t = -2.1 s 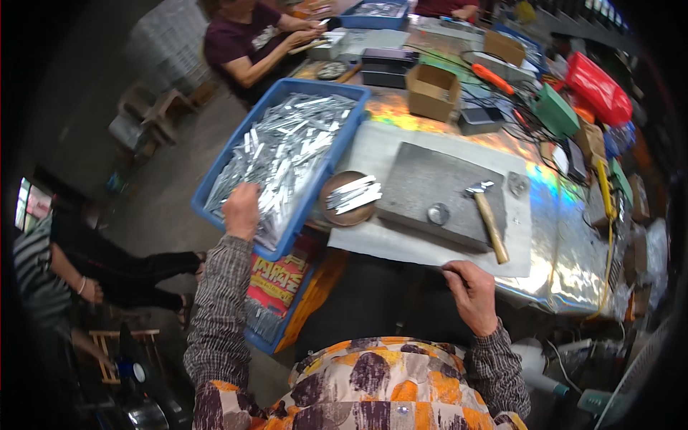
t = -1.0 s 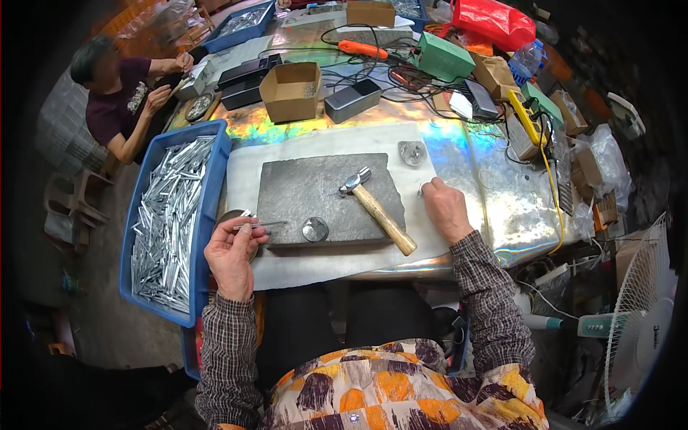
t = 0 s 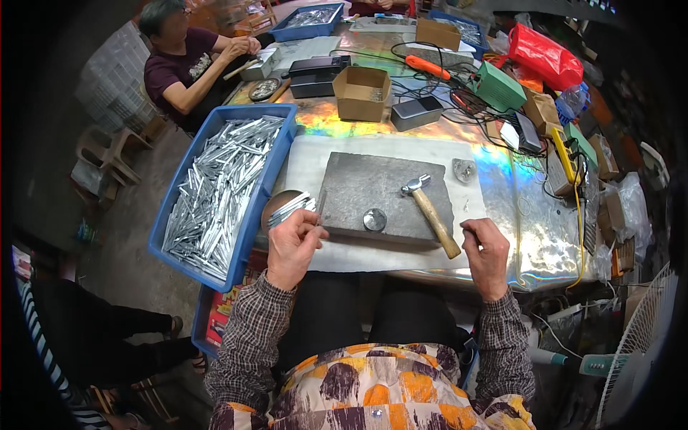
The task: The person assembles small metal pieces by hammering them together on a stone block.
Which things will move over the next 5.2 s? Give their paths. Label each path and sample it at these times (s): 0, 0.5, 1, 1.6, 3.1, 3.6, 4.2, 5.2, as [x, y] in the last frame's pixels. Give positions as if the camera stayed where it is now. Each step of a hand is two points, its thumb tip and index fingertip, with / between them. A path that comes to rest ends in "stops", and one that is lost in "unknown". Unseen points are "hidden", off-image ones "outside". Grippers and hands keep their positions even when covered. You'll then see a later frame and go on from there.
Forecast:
thin silver metal strip: [321, 209] [351, 236] [353, 250] [350, 250] [353, 205] [364, 208] hidden [381, 228]
left hand: [319, 228]/[318, 223] [357, 253]/[362, 246] [358, 257]/[360, 249] [358, 258]/[358, 251] [362, 211]/[361, 207] [367, 212]/[366, 209] [370, 219]/[369, 209] [373, 217]/[370, 212]
right hand: [468, 234]/[464, 225] [396, 269]/[395, 264] [382, 274]/[384, 270] [384, 273]/[386, 272] [422, 250]/[427, 250] unknown

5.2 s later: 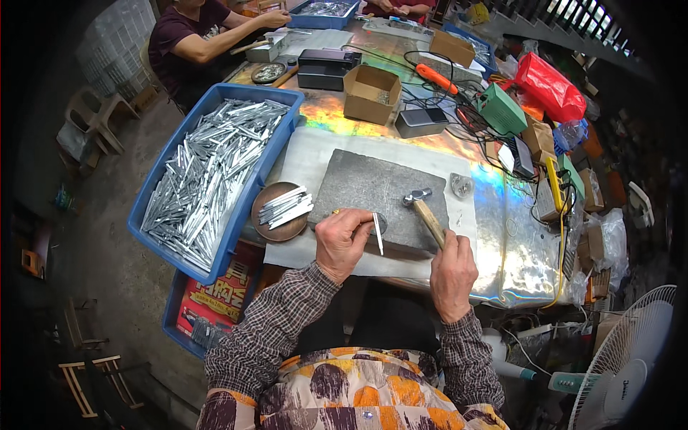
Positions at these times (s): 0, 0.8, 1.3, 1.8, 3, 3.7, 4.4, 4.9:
ball-peen hammer with wooden handle: [431, 223] [424, 239] [422, 237] [432, 225] stops
thin silver metal strip: [378, 233] [379, 231] [379, 229] [340, 214] [362, 277] [284, 208] hidden hidden
left hand: [370, 222]/[369, 216] [370, 221]/[368, 216] [370, 220]/[367, 215] [349, 207]/[349, 210] [358, 281]/[358, 264] [279, 221]/[279, 221] [192, 219]/[195, 218] [193, 220]/[194, 223]
right hand: [438, 251]/[446, 231] [432, 276]/[439, 254] [429, 274]/[436, 258] [442, 253]/[450, 235] [360, 293]/[362, 282] [379, 285]/[380, 271] [387, 283]/[386, 277] [386, 285]/[385, 279]

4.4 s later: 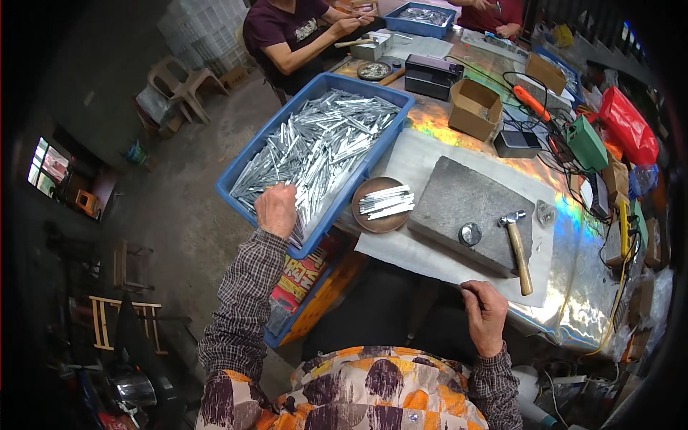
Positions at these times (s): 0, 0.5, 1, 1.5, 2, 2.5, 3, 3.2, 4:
thin silver metal strip: hidden hidden hidden hidden hidden [379, 193] [421, 203] [424, 203] [443, 231]
left hand: [288, 193]/[291, 193] [288, 195]/[287, 198] [286, 194]/[287, 192] [277, 195]/[277, 196] [283, 184]/[284, 170] [384, 193]/[386, 195] [424, 204]/[430, 197] [426, 206]/[432, 199] [452, 242]/[453, 236]
right hand: [466, 292]/[467, 287] [465, 294]/[466, 289] [466, 297]/[468, 292] [468, 295]/[471, 291] [540, 262]/[543, 260] [538, 245]/[538, 241] [538, 242]/[538, 243] [540, 240]/[539, 242] [491, 278]/[490, 268]

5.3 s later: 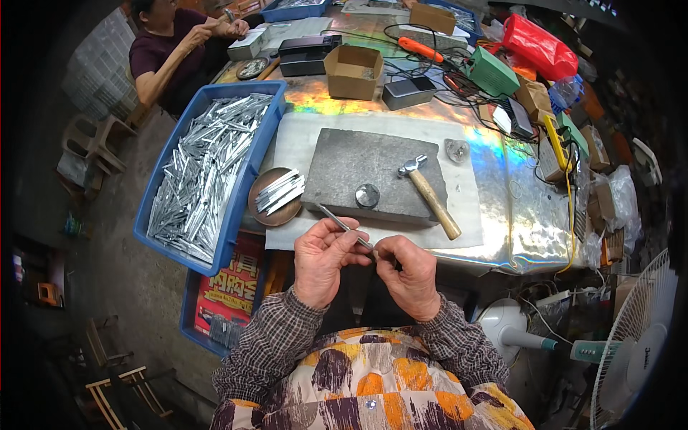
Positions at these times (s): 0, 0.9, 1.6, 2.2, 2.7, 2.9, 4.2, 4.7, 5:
thin silver metal strip: [345, 227] [345, 227] [343, 225] [342, 226] [342, 227] [346, 224] [357, 182] [364, 191] [370, 198]
left hand: [352, 232]/[354, 224] [351, 230]/[352, 223] [354, 231]/[355, 224] [351, 233]/[355, 226] [351, 232]/[355, 227] [351, 227]/[354, 222] [358, 188]/[359, 183] [361, 197]/[363, 187] [363, 199]/[367, 187]
right hand: [381, 255]/[380, 250] [377, 254]/[377, 253] [373, 257]/[370, 249] [375, 254]/[374, 243] [374, 249]/[380, 246] [377, 245]/[383, 243] [401, 231]/[404, 227] [362, 196]/[360, 179] [368, 216]/[368, 203]

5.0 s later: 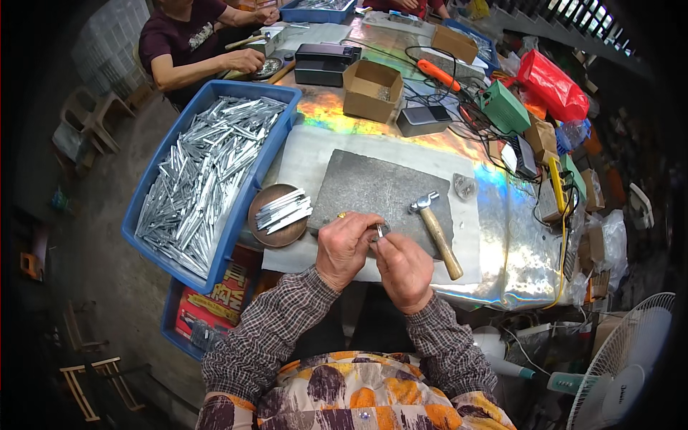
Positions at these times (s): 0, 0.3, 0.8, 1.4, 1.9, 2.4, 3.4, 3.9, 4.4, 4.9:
ball-peen hammer with wooden handle: [435, 232] [435, 232] [435, 229] [461, 262] [466, 256] [438, 242] [431, 234] stops
thin silver metal strip: [380, 231] [377, 231] [382, 236] [380, 237] [382, 235] [379, 223] [367, 270] [321, 251] [281, 234] [282, 209]
left hand: [371, 230]/[378, 219] [368, 226]/[375, 216] [371, 225]/[374, 217] [375, 225]/[375, 218] [373, 225]/[372, 219] [372, 214]/[373, 206] [365, 275]/[366, 262] [353, 292]/[359, 273] [292, 246]/[301, 236] [280, 225]/[280, 223]
right hand: [376, 249]/[380, 239] [379, 254]/[379, 242] [448, 259]/[452, 238] [445, 282]/[458, 269] [449, 287]/[463, 276] [441, 276]/[450, 262] [368, 298]/[373, 270] [353, 298]/[360, 287] [374, 281]/[378, 261] [379, 291]/[378, 285]

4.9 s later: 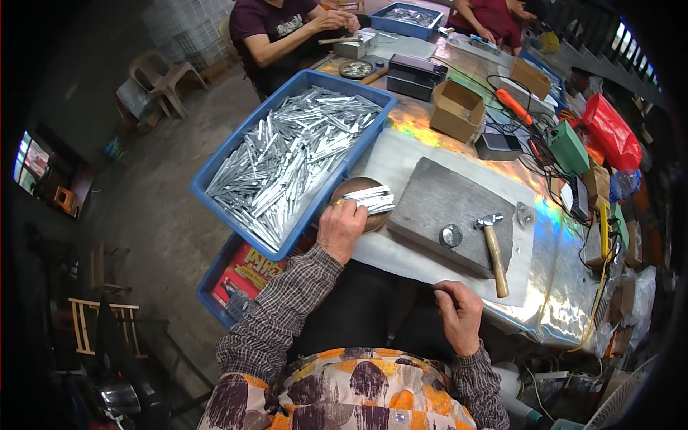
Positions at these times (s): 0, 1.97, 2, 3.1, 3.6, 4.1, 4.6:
thin silver metal strip: hidden hidden hidden [357, 238] [404, 233] [419, 211] [418, 214]
left hand: [358, 216]/[358, 214] [259, 193]/[257, 195] [258, 194]/[256, 196] [371, 217]/[375, 213] [412, 230]/[417, 218] [422, 220]/[425, 218] [425, 229]/[424, 225]
right hand: [437, 295]/[438, 289] [497, 287]/[498, 282] [505, 284]/[506, 279] [511, 263]/[512, 258] [507, 256]/[507, 256] [511, 259]/[513, 259] [506, 275]/[510, 272]

